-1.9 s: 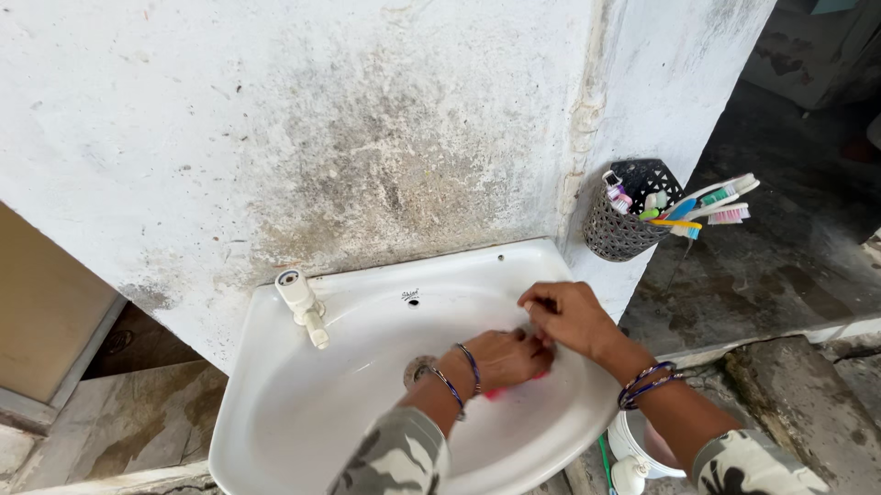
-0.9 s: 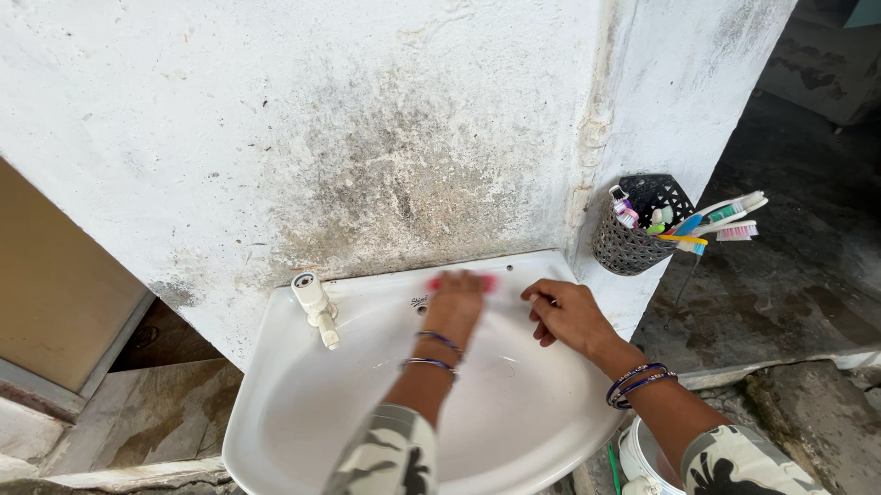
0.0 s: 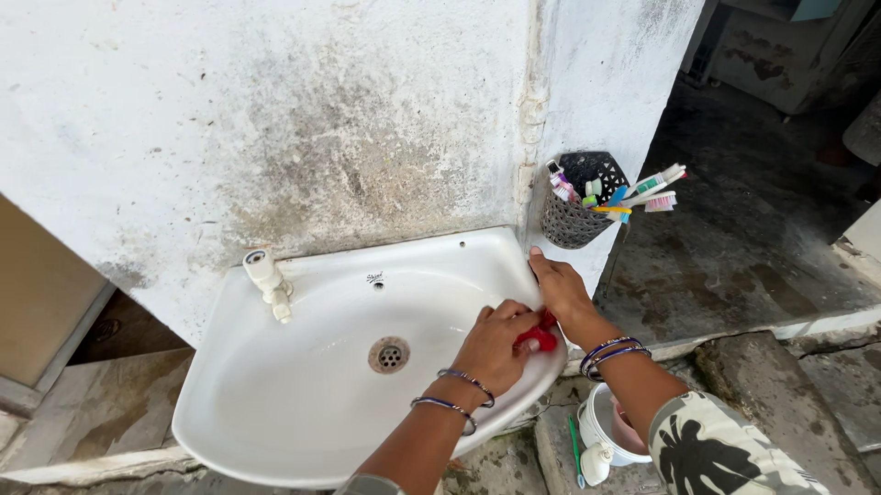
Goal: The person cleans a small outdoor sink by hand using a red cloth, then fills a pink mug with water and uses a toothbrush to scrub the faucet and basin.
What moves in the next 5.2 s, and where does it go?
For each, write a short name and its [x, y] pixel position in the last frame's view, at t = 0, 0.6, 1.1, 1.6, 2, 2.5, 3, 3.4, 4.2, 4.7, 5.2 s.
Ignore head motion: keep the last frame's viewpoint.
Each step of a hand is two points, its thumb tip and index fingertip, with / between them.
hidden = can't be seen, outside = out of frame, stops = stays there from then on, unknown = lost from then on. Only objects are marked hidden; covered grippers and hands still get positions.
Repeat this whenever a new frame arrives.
red cloth: [537, 334] [358, 405] [296, 385] [282, 350] [298, 272] [293, 296] [286, 392] [439, 409] [481, 408] [557, 382] [537, 270]
left hand: [527, 348]/[539, 325] [320, 447]/[345, 427] [218, 435]/[248, 403] [213, 377]/[232, 346] [255, 293]/[256, 277] [252, 307]/[259, 290] [235, 419]/[241, 394] [412, 434]/[412, 422] [430, 422]/[445, 403] [487, 404]/[507, 380] [523, 355]/[522, 329]
right hand: [537, 251]/[526, 274] [420, 372]/[443, 378] [265, 417]/[317, 440] [221, 356]/[264, 371] [233, 349]/[241, 339] [238, 359]/[239, 341] [255, 422]/[269, 394] [437, 488]/[464, 437] [450, 435]/[484, 420] [542, 389]/[576, 373] [532, 273]/[538, 285]

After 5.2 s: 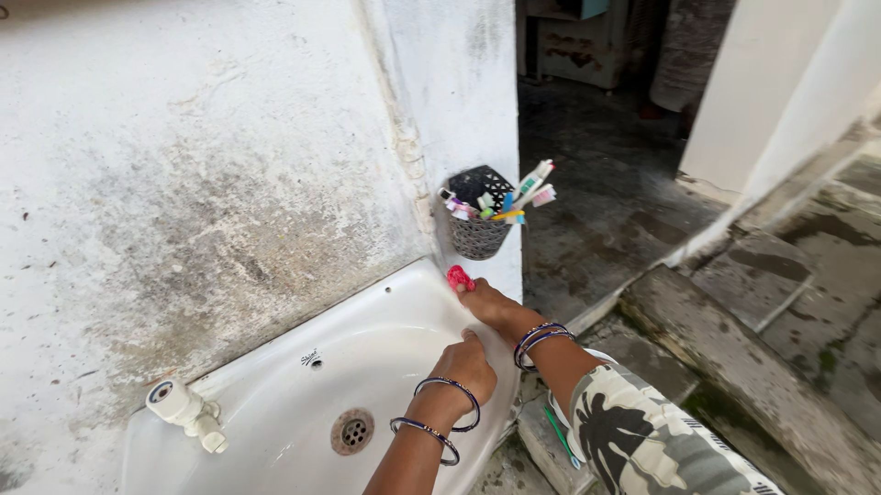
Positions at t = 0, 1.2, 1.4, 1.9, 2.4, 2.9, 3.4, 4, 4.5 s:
red cloth: [460, 279] [400, 301] [379, 411] stops
pink plastic mug: [594, 374] [594, 374] [594, 374] [594, 374] [594, 374] [594, 374] [587, 367] [591, 372] [629, 352]
left hand: [475, 365]/[466, 341] [411, 317]/[408, 315] [391, 372]/[383, 372] [471, 296]/[466, 304] [602, 353]/[598, 349] [592, 360]/[594, 355] [567, 386]/[556, 387] [567, 385]/[556, 383] [572, 339]/[569, 333]
right hand: [455, 284]/[465, 293] [425, 307]/[392, 289] [427, 346]/[410, 340] [492, 298]/[476, 293] [611, 355]/[607, 348] [611, 353]/[605, 350] [604, 387]/[592, 382] [622, 392]/[604, 391] [640, 339]/[637, 343]

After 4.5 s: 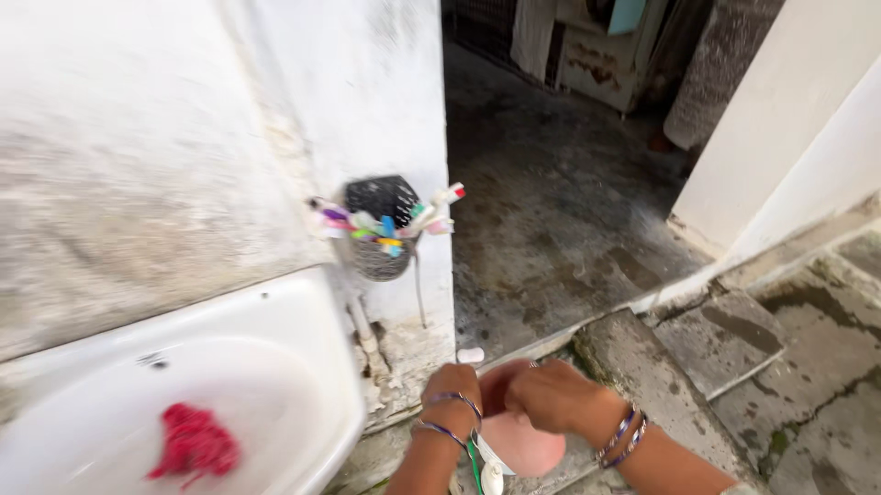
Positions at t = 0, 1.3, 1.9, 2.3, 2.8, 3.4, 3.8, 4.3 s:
pink plastic mug: [520, 424] outside outside outside outside outside outside outside
left hand: [467, 391]/[468, 383] outside [44, 401]/[48, 353] [84, 370]/[54, 353] [13, 408]/[19, 388] [8, 393]/[23, 380] [5, 400]/[9, 416] outside
right hand: [532, 412]/[528, 416] outside outside outside outside outside outside outside

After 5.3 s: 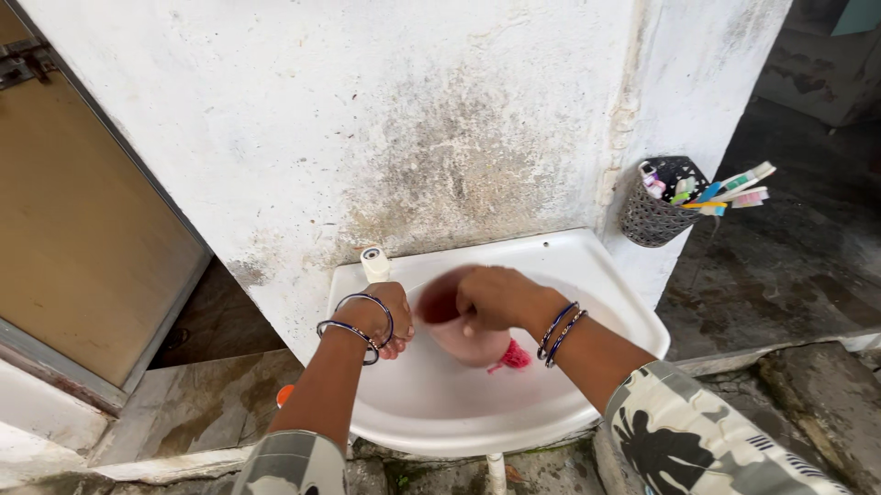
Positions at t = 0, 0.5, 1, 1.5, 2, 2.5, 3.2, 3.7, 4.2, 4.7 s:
pink plastic mug: [461, 319] [445, 329] stops
green toothbrush: hidden hidden hidden hidden hidden hidden [677, 412] [677, 412] [663, 418] [721, 394]
left hand: [409, 331]/[401, 334] [385, 341]/[379, 348] [379, 321]/[382, 328] [393, 332]/[386, 333] [411, 322]/[415, 312] [576, 282]/[575, 265] [665, 445]/[675, 437] [619, 487]/[614, 469] [601, 475]/[588, 462] [633, 414]/[628, 409]
right hand: [469, 326]/[464, 309] [412, 282]/[430, 285] [397, 269]/[393, 259] [424, 315]/[413, 315] [436, 308]/[427, 303] [586, 280]/[577, 278] [708, 446]/[696, 440] outside/[649, 488] outside/[637, 493] [641, 441]/[644, 414]

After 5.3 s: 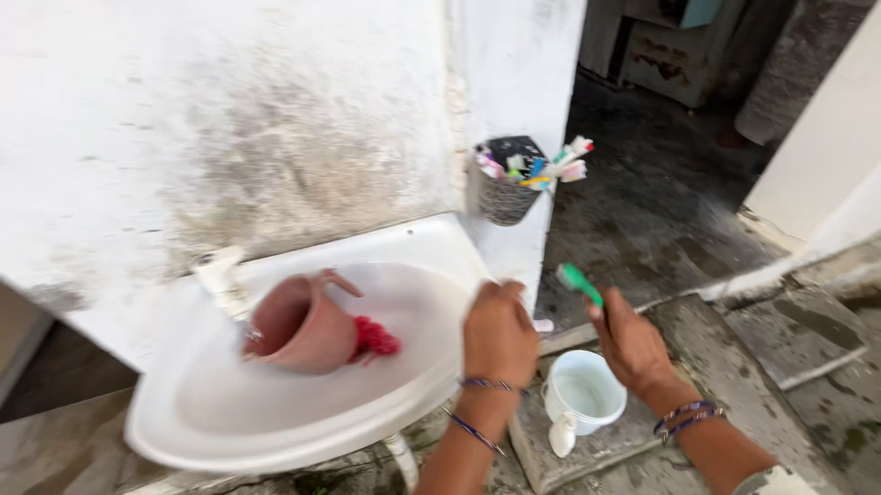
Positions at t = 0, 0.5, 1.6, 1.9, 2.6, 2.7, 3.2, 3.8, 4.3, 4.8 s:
green toothbrush: [584, 286] [213, 301] [202, 276] [198, 269] [234, 257] [227, 252] [192, 259] [202, 263] [210, 257] [199, 255]
left hand: [512, 304]/[521, 291] [240, 334]/[241, 322] [242, 304]/[235, 302] [244, 307]/[236, 304] [227, 303]/[235, 306] stops
right hand: [589, 313]/[598, 309] [314, 312]/[317, 318] [279, 312]/[288, 315] [281, 305]/[288, 313] [314, 264]/[293, 272] [291, 261]/[288, 263] [245, 269]/[250, 275] [247, 266]/[256, 271] [262, 255]/[264, 265] [294, 322]/[295, 324]

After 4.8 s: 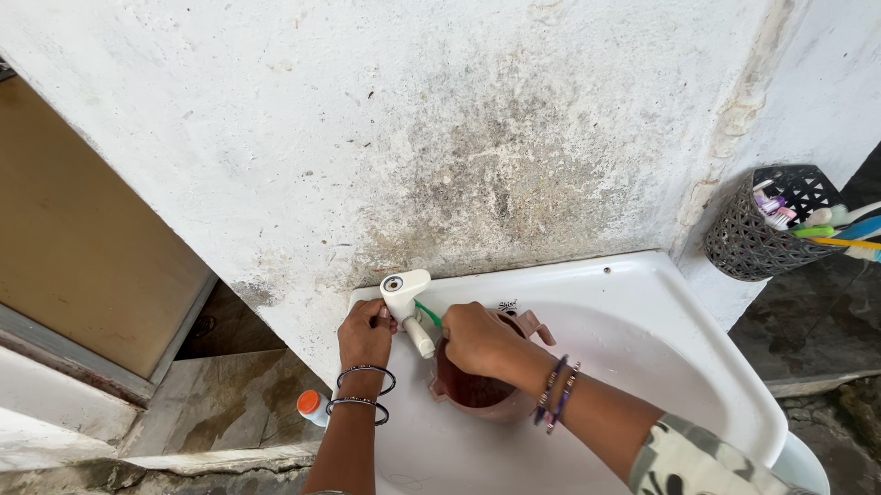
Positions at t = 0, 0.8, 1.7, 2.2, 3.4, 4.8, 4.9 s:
green toothbrush: [429, 313] [437, 318] [437, 336] [431, 313] [470, 287] [582, 364] hidden
right hand: [457, 342]/[454, 343] [464, 342]/[466, 344] [456, 392]/[465, 384] [453, 354]/[458, 348] [521, 298]/[484, 276] [502, 385]/[491, 372] [506, 382]/[490, 367]

